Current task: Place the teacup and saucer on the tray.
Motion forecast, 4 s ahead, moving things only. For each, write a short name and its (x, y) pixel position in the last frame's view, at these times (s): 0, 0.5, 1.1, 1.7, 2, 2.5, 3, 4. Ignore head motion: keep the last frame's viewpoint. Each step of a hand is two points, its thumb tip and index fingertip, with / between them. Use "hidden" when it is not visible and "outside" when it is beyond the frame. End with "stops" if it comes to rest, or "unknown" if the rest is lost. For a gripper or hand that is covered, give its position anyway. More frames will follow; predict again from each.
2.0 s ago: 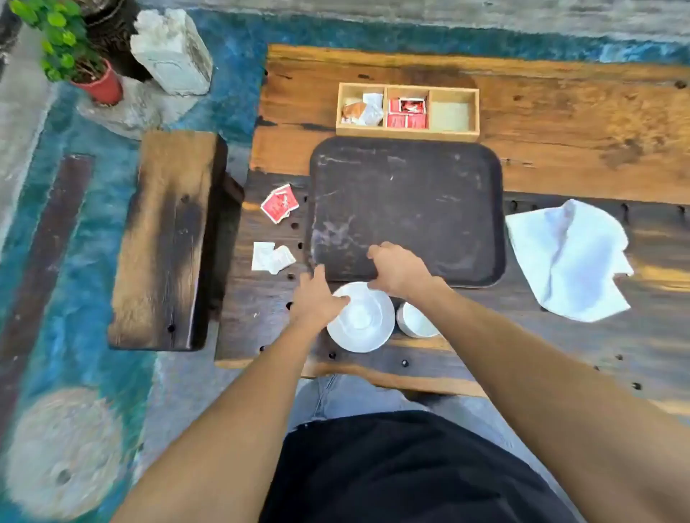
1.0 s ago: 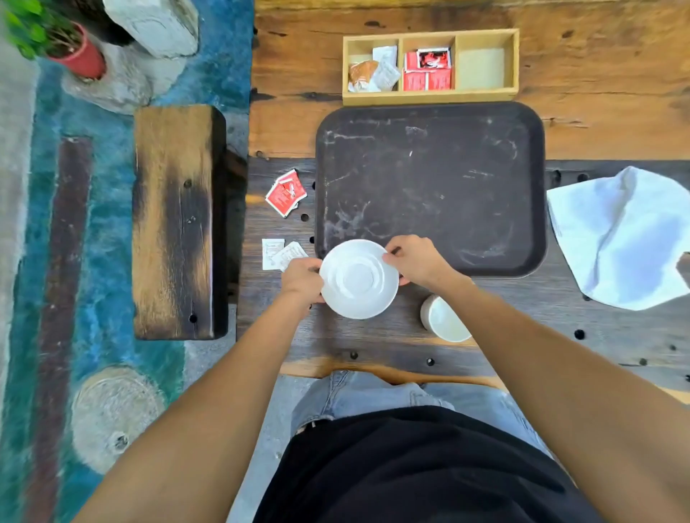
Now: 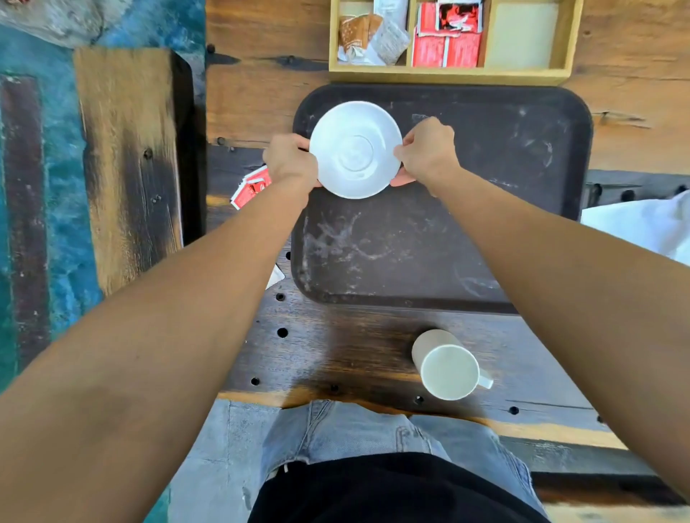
white teacup: (447, 368) (447, 368) (447, 368) (433, 359) (430, 326) (354, 149) (352, 141) (364, 145)
left hand: (309, 167)/(316, 151) (321, 205)/(307, 182) (357, 282)/(345, 235) stops
right hand: (411, 152)/(403, 154) (418, 201)/(414, 208) (461, 379)/(467, 357) (460, 372)/(457, 363) (465, 341)/(459, 337) (382, 158)/(389, 160) (380, 147)/(389, 147) (515, 273)/(521, 254)

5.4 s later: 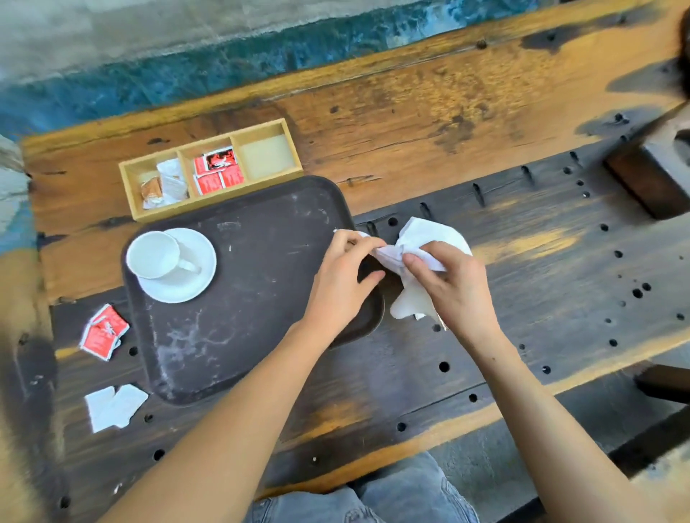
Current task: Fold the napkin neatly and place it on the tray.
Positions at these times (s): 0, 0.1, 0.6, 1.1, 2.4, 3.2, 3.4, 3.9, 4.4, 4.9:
white cloth napkin: (420, 264) (400, 270) (252, 206) (201, 146) (315, 282) (324, 263) (321, 265) (320, 275) (329, 291) (331, 298)
left hand: (382, 275)/(385, 247) (363, 253)/(364, 248) (144, 136)/(149, 134) (2, 129)/(8, 126) (177, 265)/(192, 262) (227, 271)/(230, 266) (216, 311)/(207, 308) (224, 312)/(219, 314) (228, 352)/(219, 348) (228, 374)/(221, 360)
right hand: (408, 255)/(416, 273) (400, 258)/(408, 255) (433, 127)/(423, 131) (453, 59)/(439, 30) (445, 238)/(445, 244) (427, 239)/(430, 238) (422, 270)/(430, 276) (413, 314)/(422, 315) (441, 309)/(447, 311) (442, 314)/(448, 306)

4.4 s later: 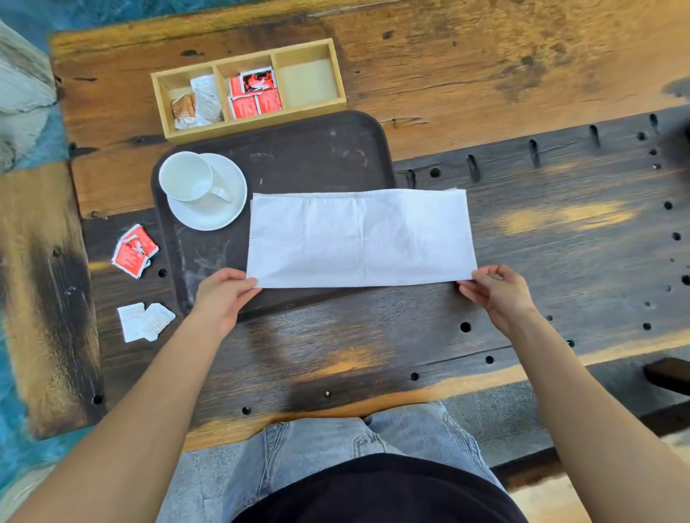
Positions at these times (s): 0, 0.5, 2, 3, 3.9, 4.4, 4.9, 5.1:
white cloth napkin: (362, 238) (362, 246) (371, 249) (398, 248) (320, 256) stops
left hand: (255, 286)/(247, 281) (254, 307)/(249, 294) (319, 208)/(324, 198) (434, 171)/(435, 180) (247, 211)/(261, 218) (265, 227)/(278, 210) (266, 242)/(272, 234) (262, 241)/(270, 236)
right hand: (474, 273)/(480, 275) (474, 277)/(482, 270) (481, 261)/(483, 256) (496, 255)/(508, 249) (301, 314)/(293, 308) (343, 299)/(336, 288) (347, 223)/(344, 194) (347, 218)/(346, 199)

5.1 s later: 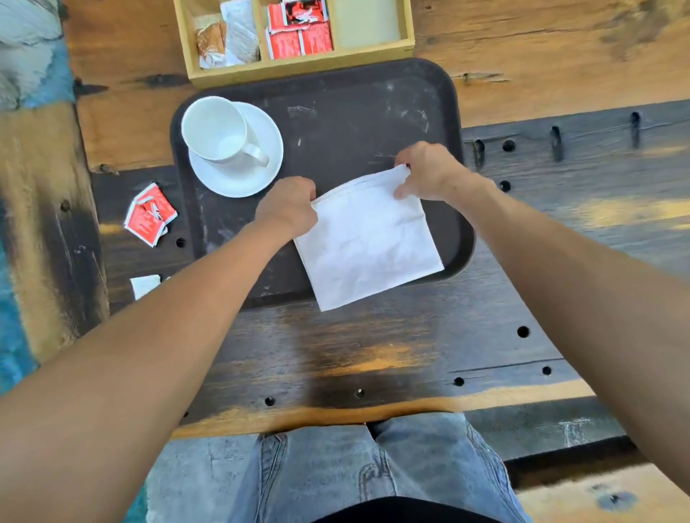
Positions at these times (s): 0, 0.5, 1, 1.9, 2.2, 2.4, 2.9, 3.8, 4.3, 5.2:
white cloth napkin: (367, 237) (371, 218) (371, 239) (374, 237) (384, 209) (384, 201) (385, 189) (392, 219) (386, 234) (389, 247)
left hand: (298, 214)/(308, 209) (295, 198)/(308, 196) (280, 272)/(306, 260) (326, 259)/(318, 253) (334, 223)/(336, 211) (349, 223)/(353, 225) (369, 141)/(374, 124) (374, 242)/(380, 235) (369, 248)/(357, 235) (360, 264)/(362, 249)
right hand: (400, 194)/(399, 171) (436, 188)/(427, 177) (456, 235)/(432, 233) (419, 238)/(438, 231) (431, 173)/(435, 166) (411, 150)/(407, 140) (397, 152)/(406, 126) (417, 194)/(410, 184) (424, 219)/(402, 249) (413, 258)/(424, 248)

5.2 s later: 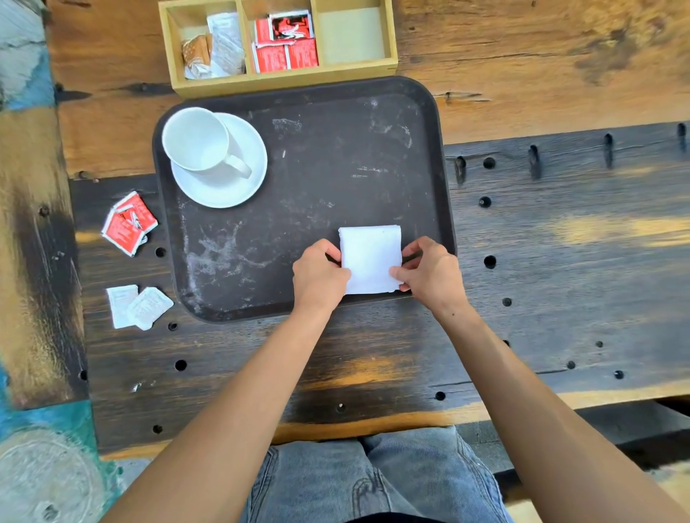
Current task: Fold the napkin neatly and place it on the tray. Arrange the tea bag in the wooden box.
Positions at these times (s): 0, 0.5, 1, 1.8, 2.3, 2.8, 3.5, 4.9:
white saucer: (219, 161) (219, 161) (219, 161) (219, 161) (219, 161) (222, 165) (242, 166) (232, 169)
white teacup: (198, 141) (198, 141) (198, 141) (198, 141) (198, 141) (200, 144) (228, 144) (227, 146)
white cloth napkin: (371, 259) (377, 213) (377, 148) (379, 146) stops
left hand: (342, 276)/(344, 261) (347, 231)/(352, 213) (347, 160)/(346, 136) (355, 176)/(337, 156) (253, 223)/(249, 215) (211, 200)/(183, 167) (227, 196)/(203, 161) (120, 320)/(103, 300)
right hand: (395, 271)/(405, 261) (407, 221)/(410, 218) (411, 156)/(413, 152) (406, 156)/(419, 155) (297, 207)/(300, 188) (251, 158)/(224, 114) (278, 153)/(263, 126) (153, 306)/(141, 280)

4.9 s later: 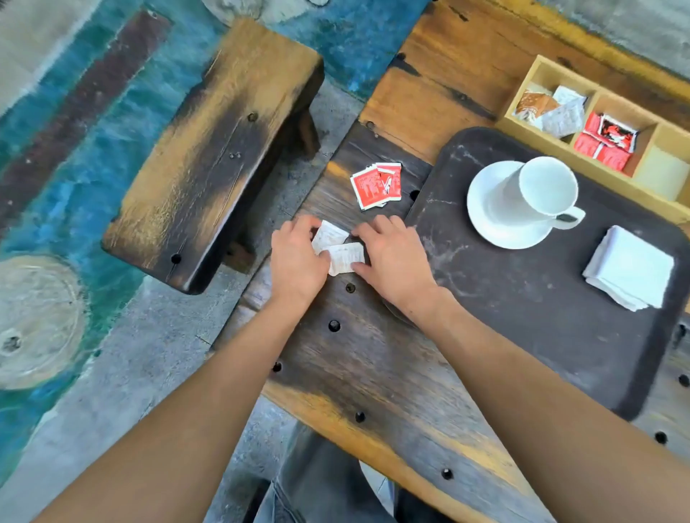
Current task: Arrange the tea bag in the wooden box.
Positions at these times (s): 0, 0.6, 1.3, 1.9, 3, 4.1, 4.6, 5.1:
white tea bag packet: (328, 236) (311, 239) (280, 257) (279, 261) (314, 242) (311, 242) (455, 122) (559, 112)
white tea bag packet: (346, 258) (329, 237) (322, 257) (328, 268) (323, 249) (317, 249) (450, 140) (554, 127)
bunch of red tea bags: (376, 185) (376, 185) (376, 185) (376, 185) (375, 185) (368, 217) (576, 148) (620, 145)
left hand: (321, 254)/(318, 228) (320, 251)/(316, 240) (282, 268)/(283, 256) (276, 269)/(279, 258) (325, 233)/(317, 233) (323, 235)/(313, 237) (460, 133)/(457, 117) (562, 117)/(565, 94)
right hand: (356, 263)/(359, 234) (346, 247)/(339, 233) (334, 252)/(335, 233) (355, 257)/(338, 247) (386, 194)/(404, 174) (384, 215)/(376, 201) (600, 130)/(606, 121) (642, 139)/(654, 126)

